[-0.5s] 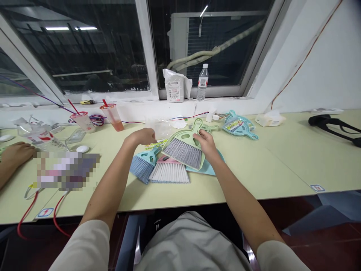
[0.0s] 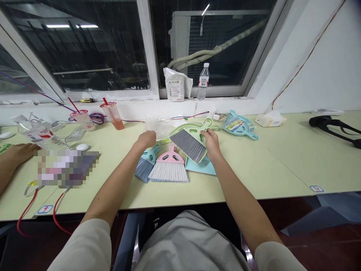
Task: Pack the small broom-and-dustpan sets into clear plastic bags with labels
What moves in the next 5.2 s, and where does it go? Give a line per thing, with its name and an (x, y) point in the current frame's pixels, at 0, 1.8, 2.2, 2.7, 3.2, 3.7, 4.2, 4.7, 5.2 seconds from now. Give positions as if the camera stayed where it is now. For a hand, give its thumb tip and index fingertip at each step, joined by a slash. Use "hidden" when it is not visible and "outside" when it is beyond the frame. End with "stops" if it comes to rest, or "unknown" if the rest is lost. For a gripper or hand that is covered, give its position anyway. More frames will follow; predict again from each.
green broom and dustpan set: (191, 141) hidden (188, 142) (186, 140) (193, 133) (202, 128) (186, 136) (179, 132) (167, 128)
yellow-green printed label: (161, 141) (186, 146) (184, 145) (183, 141) (190, 135) (200, 129) (182, 137) (176, 133) (163, 129)
clear plastic bag: (160, 127) (160, 127) (160, 127) (160, 127) (159, 126) (173, 134) (173, 138) (177, 142) (185, 143)
left hand: (154, 142)/(154, 140) (178, 136)/(173, 133) (176, 130)/(170, 128) (147, 126)/(145, 128) (143, 116)/(141, 116) (160, 138)/(157, 140) (161, 134)/(162, 136) (165, 129)/(168, 129) (156, 127)/(160, 125)

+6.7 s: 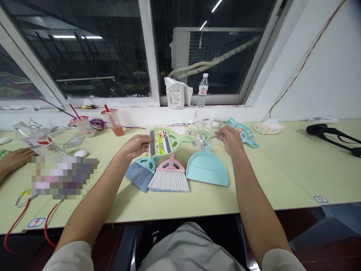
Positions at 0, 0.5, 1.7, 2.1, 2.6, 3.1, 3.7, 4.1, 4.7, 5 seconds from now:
green broom and dustpan set: (166, 142) (166, 141) (168, 147) (169, 143) (175, 145) (180, 147) (182, 145) (182, 146) (185, 145) (186, 145)
yellow-green printed label: (161, 142) (160, 142) (162, 147) (163, 144) (169, 145) (173, 147) (174, 146) (174, 145) (179, 145) (180, 146)
clear plastic bag: (203, 135) (203, 135) (206, 140) (204, 143) (198, 147) (198, 151) (196, 150) (191, 149) (188, 148) (187, 148)
left hand: (153, 140)/(156, 138) (153, 140)/(155, 138) (155, 144)/(158, 142) (156, 142)/(159, 140) (161, 143)/(163, 142) (165, 143)/(168, 144) (168, 143)/(168, 145) (168, 141)/(170, 141) (167, 141)/(166, 141) (164, 142)/(161, 138)
right hand: (219, 130)/(222, 132) (221, 134)/(224, 136) (219, 136)/(223, 137) (213, 138)/(217, 140) (204, 141)/(209, 141) (202, 143)/(209, 141) (200, 143)/(202, 141) (200, 143)/(199, 142) (204, 138)/(209, 142) (205, 138)/(212, 142)

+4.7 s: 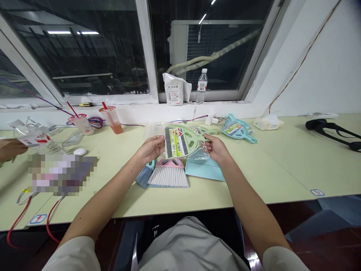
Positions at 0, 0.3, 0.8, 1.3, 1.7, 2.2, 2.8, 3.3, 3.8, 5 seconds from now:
green broom and dustpan set: (184, 142) (184, 142) (188, 135) (172, 134) (180, 156) (183, 153) (183, 156) (179, 157) (179, 161) (179, 148)
yellow-green printed label: (178, 142) (178, 143) (182, 135) (166, 133) (178, 149) (182, 147) (182, 150) (179, 150) (173, 153) (176, 141)
clear plastic bag: (186, 145) (186, 145) (183, 137) (171, 135) (179, 151) (183, 153) (183, 155) (179, 157) (178, 160) (179, 148)
left hand: (165, 138)/(164, 138) (162, 139)/(160, 135) (158, 130)/(158, 134) (156, 135)/(154, 129) (166, 141)/(165, 137) (167, 139)/(170, 139) (169, 139)/(167, 147) (169, 144)/(162, 146) (170, 146)/(165, 147) (162, 139)/(157, 141)
right hand: (202, 134)/(208, 139) (204, 134)/(210, 139) (207, 133)/(212, 137) (196, 135)/(198, 142) (196, 142)/(194, 131) (198, 140)/(200, 140) (194, 143)/(200, 142) (192, 141)/(190, 143) (175, 147)/(174, 152) (194, 131)/(195, 131)

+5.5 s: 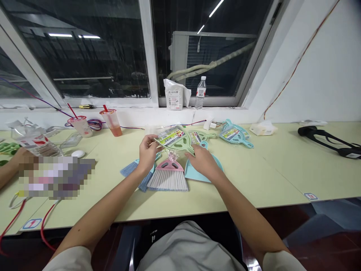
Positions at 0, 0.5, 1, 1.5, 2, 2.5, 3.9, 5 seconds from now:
green broom and dustpan set: (176, 140) (187, 136) (187, 139) (186, 139) (198, 124) (200, 135) (203, 135) (203, 135)
yellow-green printed label: (171, 138) (180, 136) (181, 139) (179, 139) (193, 124) (195, 136) (195, 137) hidden
clear plastic bag: (175, 140) (186, 137) (186, 140) (185, 140) (197, 125) (199, 135) (203, 135) (203, 135)
small blue broom: (146, 178) (146, 178) (146, 178) (146, 178) (146, 178) (146, 178) (146, 173) (147, 163)
light blue dustpan: (202, 167) (202, 167) (202, 167) (202, 167) (202, 167) (202, 167) (206, 166) (196, 145)
left hand: (159, 143)/(158, 137) (164, 149)/(173, 147) (166, 152)/(175, 153) (167, 150)/(171, 152) (157, 144)/(157, 134) (147, 144)/(150, 143) (152, 152)/(153, 151) (149, 143)/(150, 139)
right hand: (187, 153)/(189, 151) (200, 144)/(199, 137) (200, 145)/(199, 139) (198, 143)/(197, 137) (209, 128)/(207, 123) (210, 135)/(208, 132) (209, 151)/(216, 148) (203, 135)/(212, 135)

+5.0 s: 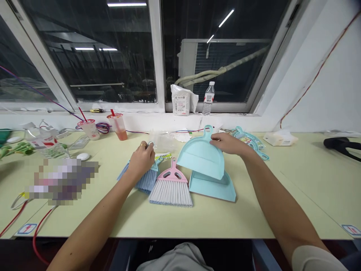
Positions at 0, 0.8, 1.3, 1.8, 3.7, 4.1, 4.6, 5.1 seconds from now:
small blue broom: (146, 172) (144, 166) (149, 167) (185, 166) (198, 149) (199, 148) (196, 152) (195, 152)
light blue dustpan: (202, 156) (200, 151) (193, 153) (189, 167) (198, 150) (198, 149) (195, 153) (195, 154)
yellow-green printed label: (163, 157) (163, 157) (163, 157) hidden hidden (147, 137) (195, 154) (194, 155)
left hand: (152, 150)/(153, 145) (141, 142)/(141, 132) (147, 145)/(147, 137) (184, 137)/(181, 135) unknown
right hand: (210, 143)/(220, 144) (204, 135)/(208, 140) (197, 137)/(200, 142) (185, 148)/(183, 151) (203, 141)/(203, 140) (203, 141)/(203, 139) (199, 144)/(198, 142) (197, 146)/(198, 143)

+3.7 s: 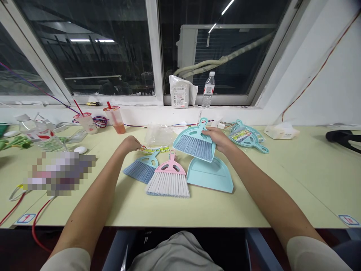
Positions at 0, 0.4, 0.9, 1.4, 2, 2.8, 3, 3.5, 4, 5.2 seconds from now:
small blue broom: (195, 141) (195, 140) (192, 144) (192, 144) (192, 134) (183, 131) (159, 125) (149, 128) (150, 129) (163, 136)
light blue dustpan: (196, 143) (196, 142) (193, 146) (193, 147) (193, 136) (184, 133) (160, 127) (150, 129) (151, 130) (164, 137)
yellow-green printed label: hidden (143, 129) (193, 146) (191, 147) (190, 134) (178, 131) (154, 125) (144, 128) (146, 129) (159, 136)
clear plastic bag: (160, 137) (160, 137) (160, 137) (160, 137) (160, 137) (160, 137) (160, 137) (160, 137) (161, 137) (195, 133)
right hand: (201, 133)/(201, 132) (201, 133)/(201, 132) (197, 136)/(196, 135) (195, 138)/(196, 136) (202, 132)/(200, 130) (198, 130)/(196, 129) (194, 132)/(195, 131) (166, 137)/(168, 133) (169, 133)/(172, 129) (202, 135)/(200, 128)

